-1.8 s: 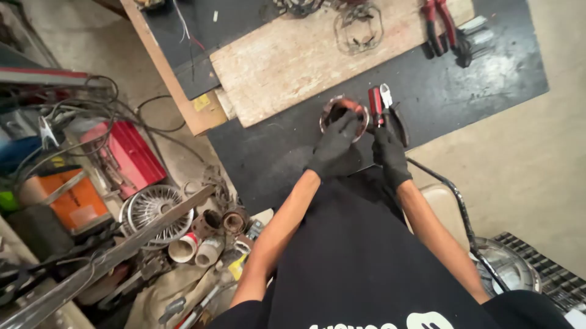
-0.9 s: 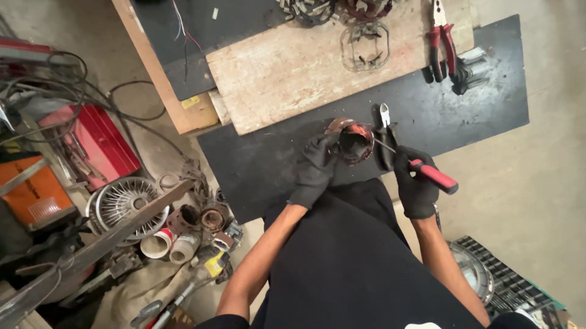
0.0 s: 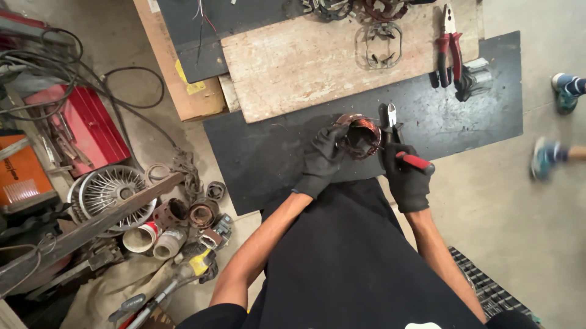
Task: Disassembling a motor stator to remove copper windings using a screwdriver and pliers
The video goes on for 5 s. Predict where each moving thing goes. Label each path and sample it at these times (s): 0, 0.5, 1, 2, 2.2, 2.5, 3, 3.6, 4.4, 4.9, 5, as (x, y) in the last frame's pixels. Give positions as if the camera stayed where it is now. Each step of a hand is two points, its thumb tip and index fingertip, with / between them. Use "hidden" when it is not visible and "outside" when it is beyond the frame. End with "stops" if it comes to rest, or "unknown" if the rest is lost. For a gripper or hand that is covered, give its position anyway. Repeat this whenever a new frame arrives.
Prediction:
motor stator with copper windings: (357, 136) (359, 137) (358, 137) (357, 133) (359, 137) (357, 139) (358, 136) (330, 150) (322, 159) stops
red-handled screwdriver: (403, 156) (393, 157) (389, 154) (393, 173) (382, 167) (383, 151) (453, 168) (422, 178) (401, 184) (385, 198) (388, 202)
left hand: (345, 148)/(344, 130) (347, 145)/(343, 130) (345, 142)/(340, 129) (344, 145)/(337, 128) (350, 147)/(349, 129) (352, 142)/(350, 124) (389, 140)/(374, 132) (342, 164)/(342, 146) (324, 184)/(328, 161) (323, 184)/(325, 156) (324, 183)/(326, 155)
right hand: (385, 152)/(395, 160) (380, 151)/(386, 154) (378, 147)/(382, 152) (388, 160)/(383, 153) (379, 157)/(375, 150) (371, 142)/(376, 147) (438, 161)/(430, 158) (407, 170)/(401, 175) (377, 173)/(374, 174) (361, 190)/(363, 182) (367, 182)/(366, 184)

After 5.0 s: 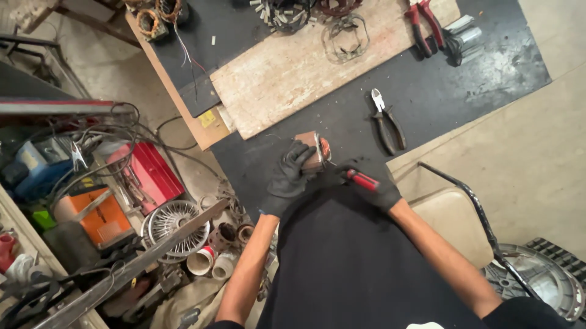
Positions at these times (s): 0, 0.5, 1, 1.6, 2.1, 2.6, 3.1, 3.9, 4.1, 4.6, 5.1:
red-handled screwdriver: (353, 175) (377, 131) (408, 81) (417, 86) stops
left hand: (320, 176)/(315, 148) (322, 172)/(320, 149) (322, 176)/(320, 153) (300, 154)/(294, 147) (274, 160)/(284, 153) (297, 152)/(296, 157) (299, 153)/(306, 152) (297, 154)/(297, 156) (284, 161)/(286, 156) (295, 154)/(294, 152) (295, 156)/(308, 162)
right hand: (339, 162)/(343, 165) (369, 140)/(375, 145) (412, 84)/(420, 87) (341, 151)/(341, 158) (352, 122)/(349, 122) (332, 143)/(331, 138) (365, 133)/(366, 117) (332, 149)/(333, 145) (327, 151)/(326, 145) (333, 153)/(332, 148) (343, 150)/(343, 142)

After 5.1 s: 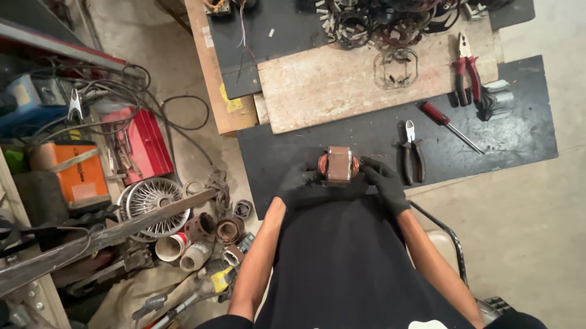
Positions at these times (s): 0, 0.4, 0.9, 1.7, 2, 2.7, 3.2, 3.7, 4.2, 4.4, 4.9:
left hand: (307, 163)/(318, 172) (309, 159)/(307, 159) (315, 162)/(312, 166) (318, 170)/(320, 161) (308, 165)/(303, 157) (321, 169)/(320, 165) (326, 165)/(325, 160) (321, 162)/(313, 169) (326, 173)/(325, 167) (318, 176)/(320, 170) (327, 161)/(331, 160)
right hand: (364, 167)/(365, 160) (350, 162)/(352, 160) (358, 165)/(360, 162) (359, 165)/(360, 159) (351, 164)/(350, 159) (361, 168)/(364, 161) (360, 166)/(362, 158) (345, 166)/(347, 163) (362, 163)/(363, 164) (355, 161)/(359, 162) (352, 158)/(350, 161)

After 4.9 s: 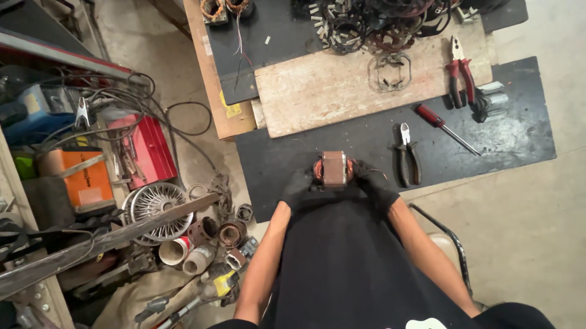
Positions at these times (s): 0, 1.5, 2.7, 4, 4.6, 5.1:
loose copper wire strands: hidden (358, 162) (355, 157) (362, 158) (371, 157) (359, 156)
left hand: (325, 165)/(330, 165) (300, 162)/(306, 166) (314, 157)/(313, 159) (312, 174)/(313, 172) (326, 163)/(326, 164) (310, 167)/(315, 172)
right hand: (348, 162)/(346, 164) (353, 164)/(353, 161) (351, 159)/(350, 160) (361, 158)/(359, 155) (372, 155)/(370, 151) (376, 163)/(390, 151)

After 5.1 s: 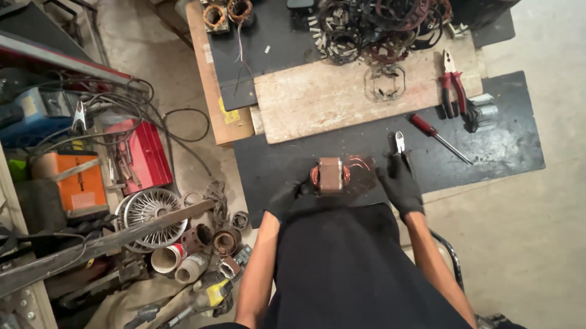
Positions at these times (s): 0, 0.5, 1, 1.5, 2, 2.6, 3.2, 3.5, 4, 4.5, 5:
loose copper wire strands: (360, 164) (360, 164) (360, 164) (360, 164) (352, 162) (357, 161) (365, 165) (367, 148) (371, 154) stops
left hand: (307, 171)/(311, 176) (316, 176)/(313, 170) (326, 172)/(326, 172) (314, 173)/(315, 171) (318, 175)/(317, 171) (321, 165)/(320, 166) (314, 165)/(315, 168) (312, 171)/(314, 176) (312, 176)/(309, 176) (312, 169)/(310, 168) (319, 176)/(319, 175)
right hand: (372, 168)/(386, 157) (353, 183)/(356, 179) (355, 180)/(358, 178) (344, 167)/(344, 162) (345, 167)/(341, 160) (360, 167)/(366, 162) (346, 177)/(351, 170) (367, 159)/(366, 154) (351, 162)/(349, 155) (342, 161)/(344, 154) (351, 172)/(355, 163)

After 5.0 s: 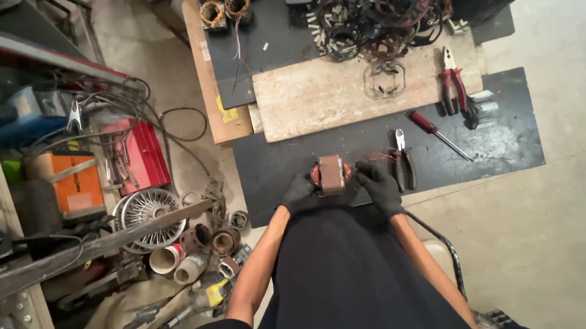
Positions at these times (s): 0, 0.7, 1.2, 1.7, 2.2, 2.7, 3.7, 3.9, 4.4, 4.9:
left hand: (321, 176)/(320, 175) (314, 173)/(312, 169) (319, 174)/(320, 171) (309, 164)/(308, 167) (321, 180)/(321, 171) (303, 172)/(302, 169) (311, 168)/(309, 161) (312, 176)/(311, 170) (316, 179)/(318, 174) (321, 179)/(319, 172)
right hand: (353, 172)/(357, 163) (340, 168)/(339, 165) (356, 174)/(358, 164) (343, 171)/(340, 164) (354, 176)/(351, 168) (342, 172)/(340, 168) (342, 171)/(340, 166) (342, 172)/(339, 169) (351, 173)/(348, 167) (352, 170)/(349, 161)

